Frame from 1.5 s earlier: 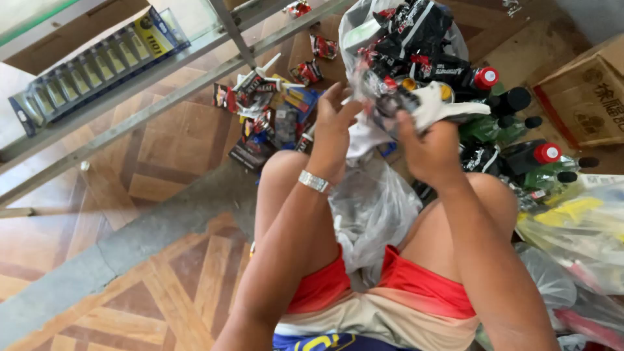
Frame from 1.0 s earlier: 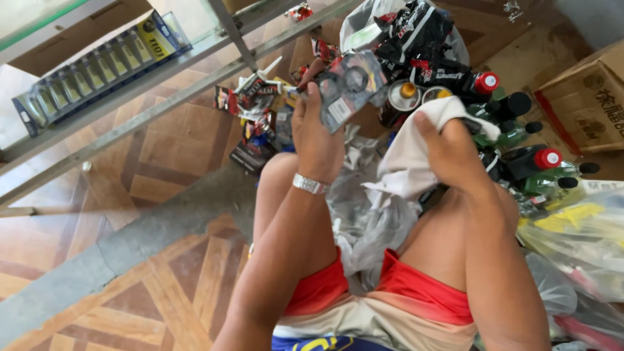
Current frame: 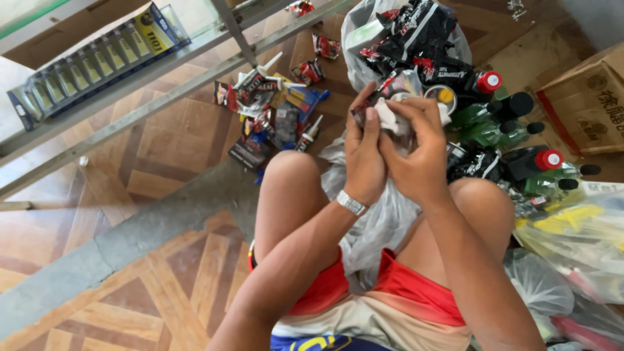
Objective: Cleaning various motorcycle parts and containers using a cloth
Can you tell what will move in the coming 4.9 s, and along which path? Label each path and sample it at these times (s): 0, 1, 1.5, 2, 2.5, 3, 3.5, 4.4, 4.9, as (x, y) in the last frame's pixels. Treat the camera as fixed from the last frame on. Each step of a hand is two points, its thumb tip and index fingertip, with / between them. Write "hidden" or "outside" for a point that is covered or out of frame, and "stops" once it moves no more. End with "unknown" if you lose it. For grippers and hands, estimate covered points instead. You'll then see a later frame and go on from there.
white cloth: (392, 117) (402, 98) (422, 90) (414, 81) (444, 63) (410, 77) (409, 126) (481, 96) (483, 83)
clear blister pack of round parts: (390, 93) (378, 106) (384, 117) (376, 114) (395, 109) (367, 88) (366, 87) (373, 75) (375, 71)
left hand: (371, 112)/(369, 86) (369, 95)/(377, 82) (376, 107)/(398, 101) (360, 103)/(376, 81) (366, 113)/(387, 107) (329, 98)/(347, 84) (327, 96)/(338, 87) (373, 78)/(371, 80) (371, 63)/(368, 70)
right hand: (376, 134)/(384, 105) (373, 129)/(372, 118) (398, 111)/(396, 97) (384, 107)/(394, 92) (429, 80)/(437, 62) (404, 86)/(409, 76) (425, 89)/(429, 78) (513, 72)/(516, 63) (514, 64)/(518, 56)

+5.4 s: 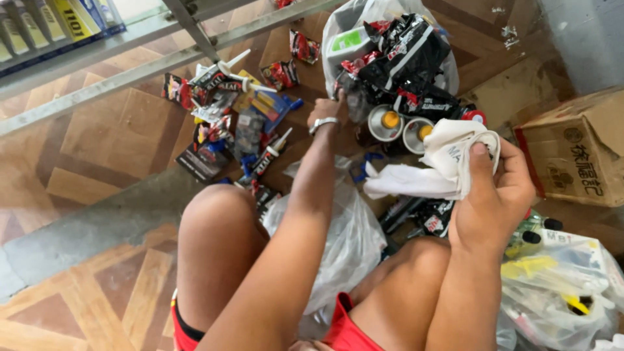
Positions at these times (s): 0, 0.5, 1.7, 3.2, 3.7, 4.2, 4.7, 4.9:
white cloth: (444, 164) (439, 159) (399, 177) (425, 206) (458, 225) (421, 215) (410, 229) (413, 228)
clear blister pack of round parts: (351, 98) (325, 123) stops
blue elbow-shaped spark plug cap: (290, 106) hidden (383, 193) (409, 204) (388, 165) (405, 206) stops
left hand: (342, 91)/(324, 109) (300, 107)/(298, 106) (382, 160)/(412, 148) (422, 202)/(425, 179) (376, 152)/(387, 136) (394, 186)/(411, 163) (406, 193)/(406, 176) (397, 186)/(405, 174)
right hand: (480, 151)/(484, 139) (476, 147)/(480, 134) (393, 181)/(396, 175) (437, 195)/(416, 191) (542, 237)/(525, 209) (482, 188)/(465, 172) (415, 213)/(420, 201) (397, 215)/(415, 199)

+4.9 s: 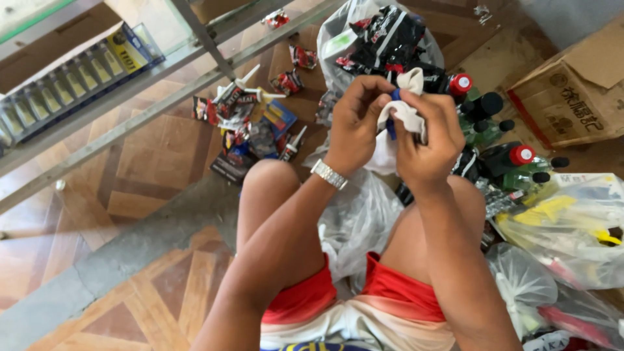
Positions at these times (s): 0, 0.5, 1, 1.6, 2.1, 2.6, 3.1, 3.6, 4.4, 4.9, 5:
white cloth: (403, 117) (398, 125) (387, 101) (426, 92) (400, 111) (401, 123) (404, 134) (463, 128) (448, 121) stops
blue elbow-shaped spark plug cap: (395, 98) hidden (387, 116) (426, 124) (406, 116) (384, 105) (420, 136) (365, 117) (358, 142) stops
left hand: (386, 96)/(391, 87) (366, 76)/(370, 72) (377, 99)/(374, 89) (422, 122)/(411, 102) (396, 127)/(388, 143) (373, 85)/(379, 102) (409, 122)/(394, 108) (360, 126)/(355, 133) (342, 188)/(335, 186) (300, 168)/(284, 155) (290, 163)/(280, 157)
right hand: (388, 108)/(400, 92) (440, 101)/(418, 101) (392, 104)/(384, 96) (431, 95)/(420, 103) (399, 111)/(411, 100) (481, 96)/(396, 79) (423, 103)/(410, 89) (515, 94)/(496, 82) (499, 86)/(478, 80) (487, 85)/(467, 74) (484, 83)/(464, 77)

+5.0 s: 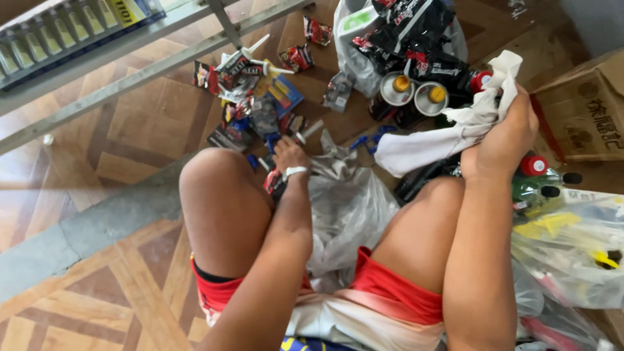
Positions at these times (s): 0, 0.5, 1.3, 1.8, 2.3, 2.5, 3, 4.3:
white cloth: (466, 125) (444, 119) (389, 110) (366, 99) (343, 113) (382, 72) (372, 112) (361, 135)
black gear oil tube with white nozzle: (298, 139) (349, 114) (338, 58) (314, 71) (289, 59) (304, 61) (337, 65) (345, 88)
left hand: (293, 146)/(283, 137) (343, 117)/(337, 110) (361, 44)/(371, 36) (311, 49)/(340, 37) (311, 54)/(305, 36) (355, 97)/(361, 90) (336, 59)/(357, 54) (335, 79)/(343, 48)
right hand: (518, 89)/(496, 80) (480, 89)/(476, 83) (370, 137)/(359, 132) (340, 155)/(334, 128) (319, 158)/(317, 112) (334, 110)/(368, 39) (343, 142)/(351, 91) (346, 161)/(337, 153)

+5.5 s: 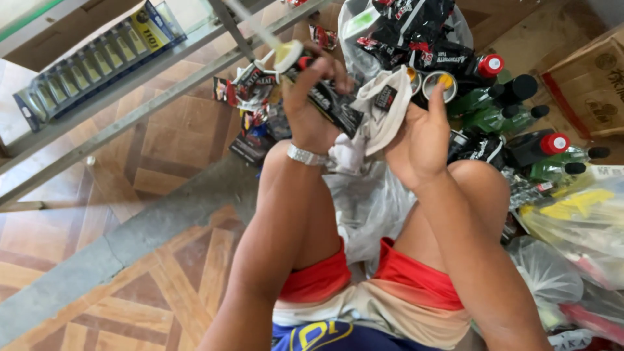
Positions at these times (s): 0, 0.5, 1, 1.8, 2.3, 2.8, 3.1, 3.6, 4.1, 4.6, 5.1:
white cloth: (378, 112) (356, 124) (378, 107) (371, 127) (426, 56) (420, 71) (432, 86) (418, 95) (397, 87) (481, 90) (554, 108)
black gear oil tube with white nozzle: (320, 94) (303, 94) (317, 94) (329, 95) (403, 106) (384, 124) (385, 128) (397, 147) (394, 123) (419, 163) (400, 120)
left hand: (320, 68)/(318, 49) (285, 73)/(299, 78) (308, 74)/(320, 81) (328, 66)/(345, 73) (426, 117)/(406, 97) (408, 110)/(401, 118) (417, 128)/(406, 133) (421, 154)/(407, 168) (406, 127)/(399, 133) (437, 167)/(417, 182) (391, 133)/(385, 117)
right hand: (444, 86)/(380, 84) (370, 113)/(365, 113) (394, 123)/(392, 97) (382, 124)/(370, 108) (426, 94)/(406, 96) (450, 94)/(416, 86) (423, 104)/(433, 85) (422, 107)/(416, 108) (398, 102)/(392, 95) (501, 87)/(477, 75) outside

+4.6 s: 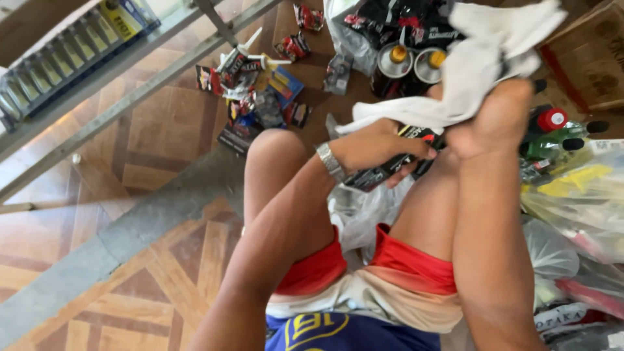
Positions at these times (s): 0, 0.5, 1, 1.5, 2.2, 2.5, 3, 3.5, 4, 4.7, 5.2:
white cloth: (473, 68) (551, 83) (504, 100) (490, 91) (483, 84) (474, 79) (464, 34) (371, 59) (406, 24) (392, 36) (393, 41)
black gear oil tube with white nozzle: (395, 158) (390, 105) (390, 111) (390, 118) (390, 118) (390, 118) hidden hidden hidden hidden hidden
black and red inner tube packet: hidden (298, 160) (298, 160) (298, 160) (306, 127) (309, 113) hidden outside (353, 31) (350, 39) (345, 64)
left hand: (427, 153)/(407, 170) (384, 118)/(377, 101) (410, 124)/(407, 123) (319, 153)/(290, 144) (295, 130)/(292, 137) (309, 88)/(298, 83) (355, 25)/(360, 13) (329, 56)/(336, 49) (359, 66)/(356, 32) (368, 75)/(348, 28) (375, 79)/(362, 39)
right hand: (494, 64)/(467, 51) outside (613, 62)/(591, 37) (578, 51)/(548, 30) (563, 31)/(544, 18) (537, 34)/(514, 26) (452, 61)/(442, 20) (363, 97)/(360, 46) (382, 75)/(416, 13) (366, 77)/(397, 19) (386, 91)/(387, 47)

